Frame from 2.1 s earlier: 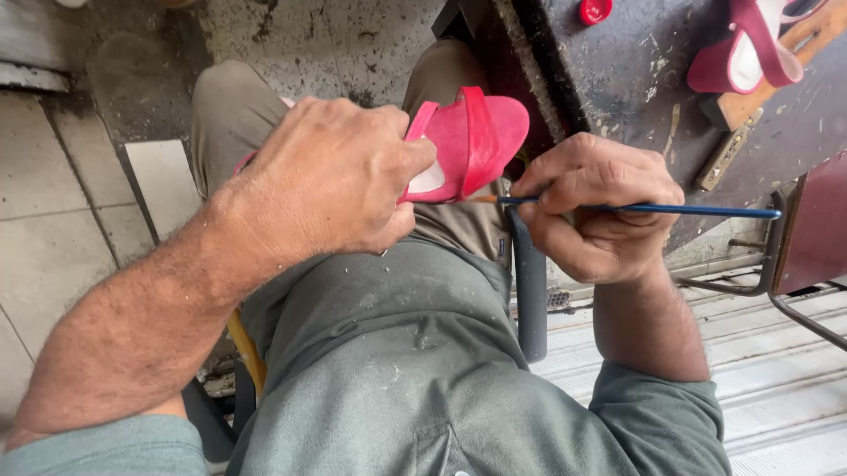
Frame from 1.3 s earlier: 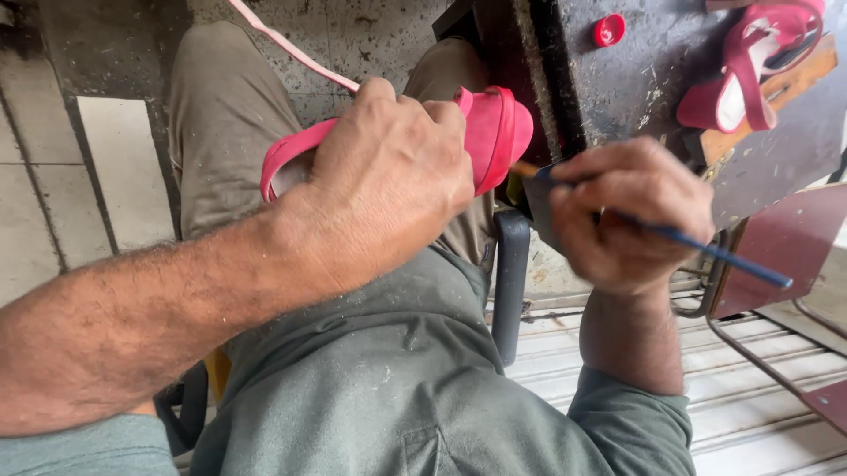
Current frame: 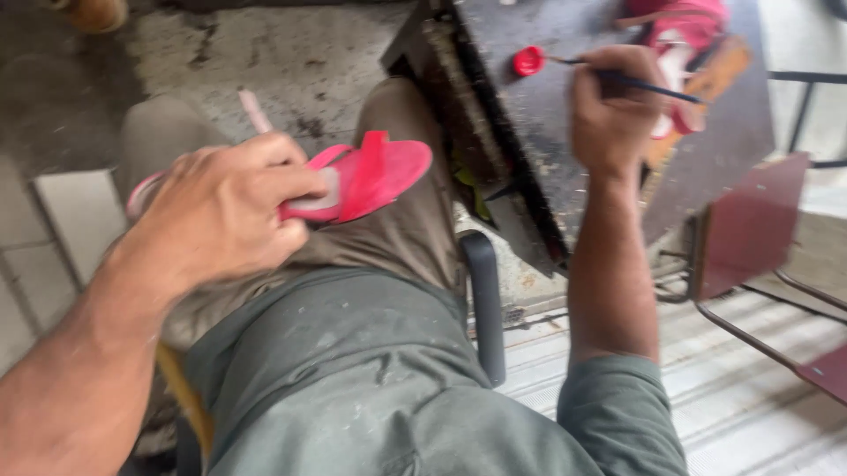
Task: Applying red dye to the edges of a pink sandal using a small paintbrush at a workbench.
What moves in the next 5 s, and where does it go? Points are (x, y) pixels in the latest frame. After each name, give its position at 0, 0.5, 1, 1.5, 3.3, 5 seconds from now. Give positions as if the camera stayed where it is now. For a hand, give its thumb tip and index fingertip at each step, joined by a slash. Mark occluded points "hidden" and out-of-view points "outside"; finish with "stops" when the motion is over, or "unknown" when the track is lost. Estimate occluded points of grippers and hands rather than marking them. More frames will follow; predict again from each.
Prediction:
pink high-heeled sandal: (331, 185) (359, 228) (376, 279) (372, 277) hidden hidden
small blue paintbrush: (625, 79) (587, 257) (581, 317) (578, 323) (565, 341) (584, 346)
left hand: (284, 220)/(312, 195) (284, 214)/(340, 229) (342, 258)/(326, 250) (345, 255)/(339, 239) unknown
right hand: (588, 63)/(587, 64) (517, 250)/(552, 254) (489, 296)/(524, 300) (487, 298)/(520, 306) (470, 296)/(500, 319) (493, 302)/(515, 331)

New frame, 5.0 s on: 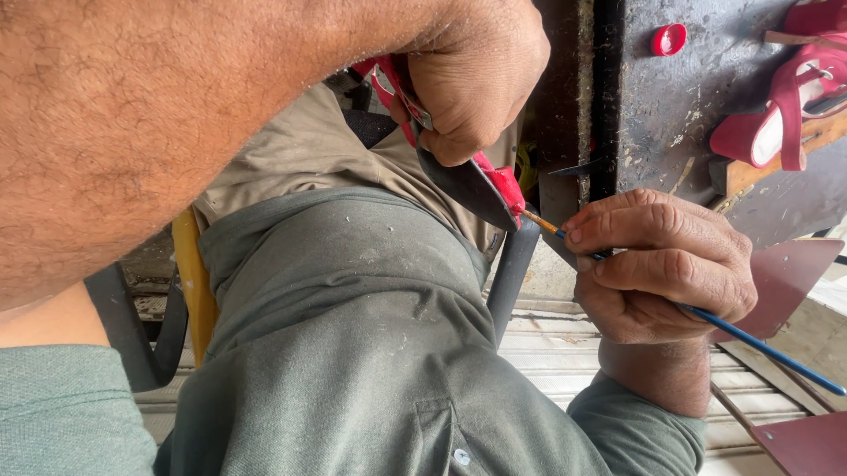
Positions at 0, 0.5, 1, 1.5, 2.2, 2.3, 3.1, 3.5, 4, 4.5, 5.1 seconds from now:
pink high-heeled sandal: hidden hidden (444, 178) (456, 172) (454, 177) (453, 175) (441, 170) (417, 163) (429, 162) (428, 156) (435, 165)
small blue paintbrush: (682, 305) (672, 290) (677, 273) (678, 285) (662, 263) (677, 259) (720, 207) (658, 153) (696, 213) (660, 267) (642, 275)
right hand: (589, 241)/(601, 277) (586, 217)/(599, 255) (589, 211)/(603, 243) (577, 222)/(587, 257) (572, 205)/(588, 230) (584, 198)/(602, 222) (655, 141)/(669, 166) (643, 131)/(638, 139) (653, 202)/(681, 204) (574, 229)/(595, 248) (554, 232)/(575, 253)

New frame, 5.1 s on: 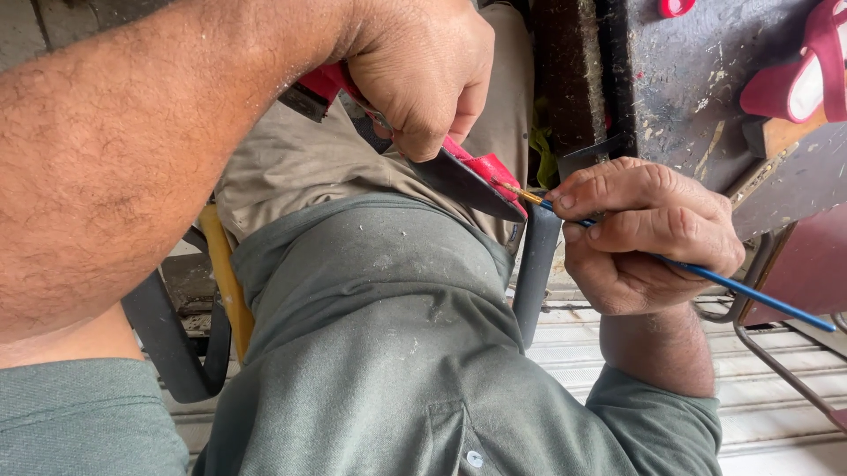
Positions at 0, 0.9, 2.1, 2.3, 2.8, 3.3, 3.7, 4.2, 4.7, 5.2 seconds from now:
pink high-heeled sandal: (443, 168) (439, 162) (465, 167) (467, 166) (458, 161) (421, 133) (386, 134) (390, 138) (403, 218) (405, 278)
small blue paintbrush: (666, 259) (684, 248) (665, 240) (660, 216) (681, 225) (814, 50) (778, 25) (750, 91) (650, 282) (660, 408)
left hand: (403, 140)/(416, 157) (398, 147)/(410, 154) (420, 137)/(427, 161) (411, 132)/(416, 159) (393, 132)/(410, 155) (376, 135)/(416, 139) (352, 143)/(387, 136) (358, 148)/(383, 144) (356, 217)/(393, 212) (342, 273)/(368, 269)
right hand: (568, 223)/(592, 242) (588, 209)/(613, 227) (567, 202)/(598, 213) (568, 189)/(599, 200) (580, 186)/(606, 198) (761, 24)/(775, 23) (727, 13)/(737, 6) (724, 109)/(729, 124) (574, 258)/(603, 270) (557, 357)/(588, 371)

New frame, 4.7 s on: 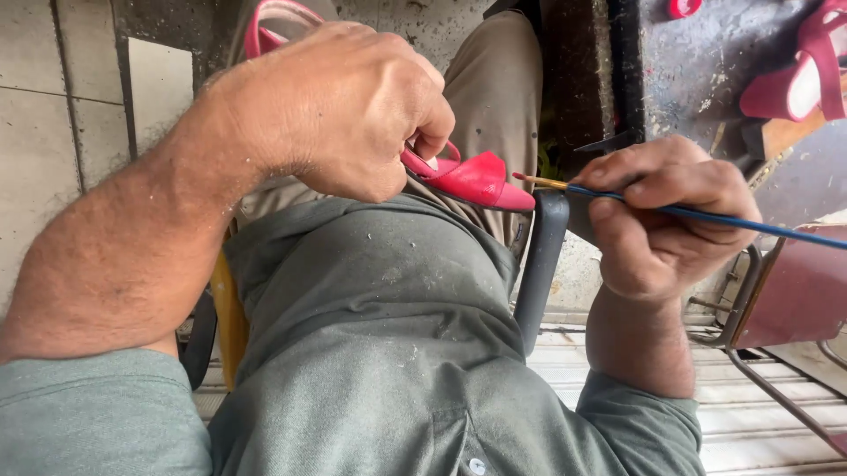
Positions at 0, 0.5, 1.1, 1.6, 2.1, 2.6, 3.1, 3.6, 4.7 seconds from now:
pink high-heeled sandal: (426, 167) (428, 223) (419, 231) (421, 237) (423, 238) (426, 232) (424, 226) (420, 229) (404, 273)
small blue paintbrush: (688, 214) (709, 336) (651, 342) (665, 348) (615, 370) (640, 306) (652, 307) (634, 318) (608, 359)
left hand: (380, 159)/(415, 163) (364, 211)/(390, 211) (351, 227)/(357, 253) (342, 234)/(349, 262) (355, 233)/(358, 264) (350, 232)/(358, 264) (353, 230)/(365, 255) (356, 235)/(362, 252) (365, 268)/(363, 272)
right hand: (605, 200)/(638, 207) (595, 290)/(627, 304) (542, 291)/(564, 311) (550, 292)/(577, 316) (528, 305)/(547, 322) (540, 272)/(569, 288) (534, 268)/(562, 288) (534, 272)/(557, 285) (523, 327)/(551, 335)

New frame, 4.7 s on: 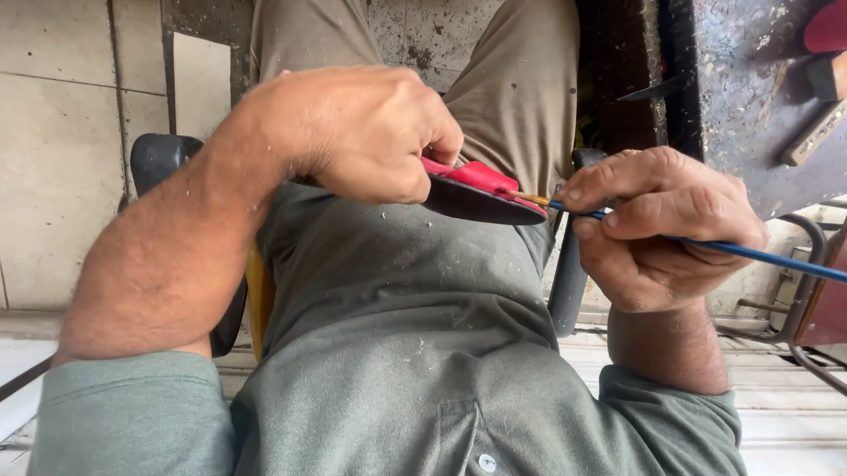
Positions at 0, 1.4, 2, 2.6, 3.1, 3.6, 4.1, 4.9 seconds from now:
pink high-heeled sandal: (443, 185) (446, 189) (442, 184) (445, 150) (479, 99) (486, 99) (500, 103) (505, 114)
small blue paintbrush: (688, 241) (698, 259) (704, 276) (717, 235) (736, 224) (702, 241) (748, 186) (774, 151)
left hand: (403, 177)/(400, 186) (400, 173)/(397, 184) (398, 170)/(390, 176) (401, 157)/(436, 153) (434, 130)/(454, 118) (440, 119)/(454, 121) (472, 100)/(496, 108) (455, 112)/(459, 149)
right hand: (583, 218)/(616, 227) (573, 217)/(597, 245) (581, 215)/(603, 257) (613, 193)/(637, 212) (621, 172)/(641, 194) (623, 164)/(622, 190) (642, 135)/(646, 155) (662, 102)/(676, 128)

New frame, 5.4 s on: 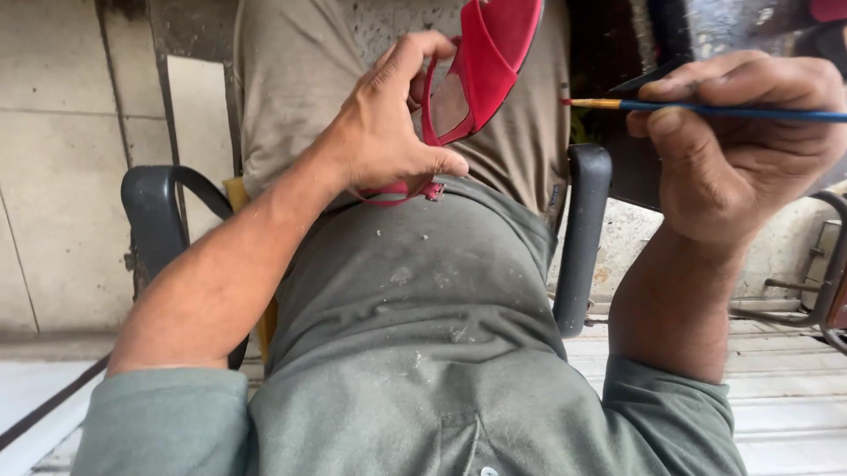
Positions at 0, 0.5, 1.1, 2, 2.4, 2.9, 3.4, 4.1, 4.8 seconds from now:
pink high-heeled sandal: (457, 95) (408, 57) outside outside outside outside outside (483, 42) (502, 89)
small blue paintbrush: (721, 110) (606, 70) outside (504, 10) outside outside outside (698, 99) (736, 213)
left hand: (454, 175)/(449, 66) (400, 99)/(368, 56) outside outside outside outside (430, 9)/outside (464, 107)/outside (479, 154)/(477, 19)
right hand: (664, 104)/(727, 92) (553, 98)/(550, 88) (462, 30)/outside (467, 60)/(447, 3) outside outside outside (614, 70)/(642, 82) (641, 169)/(668, 179)

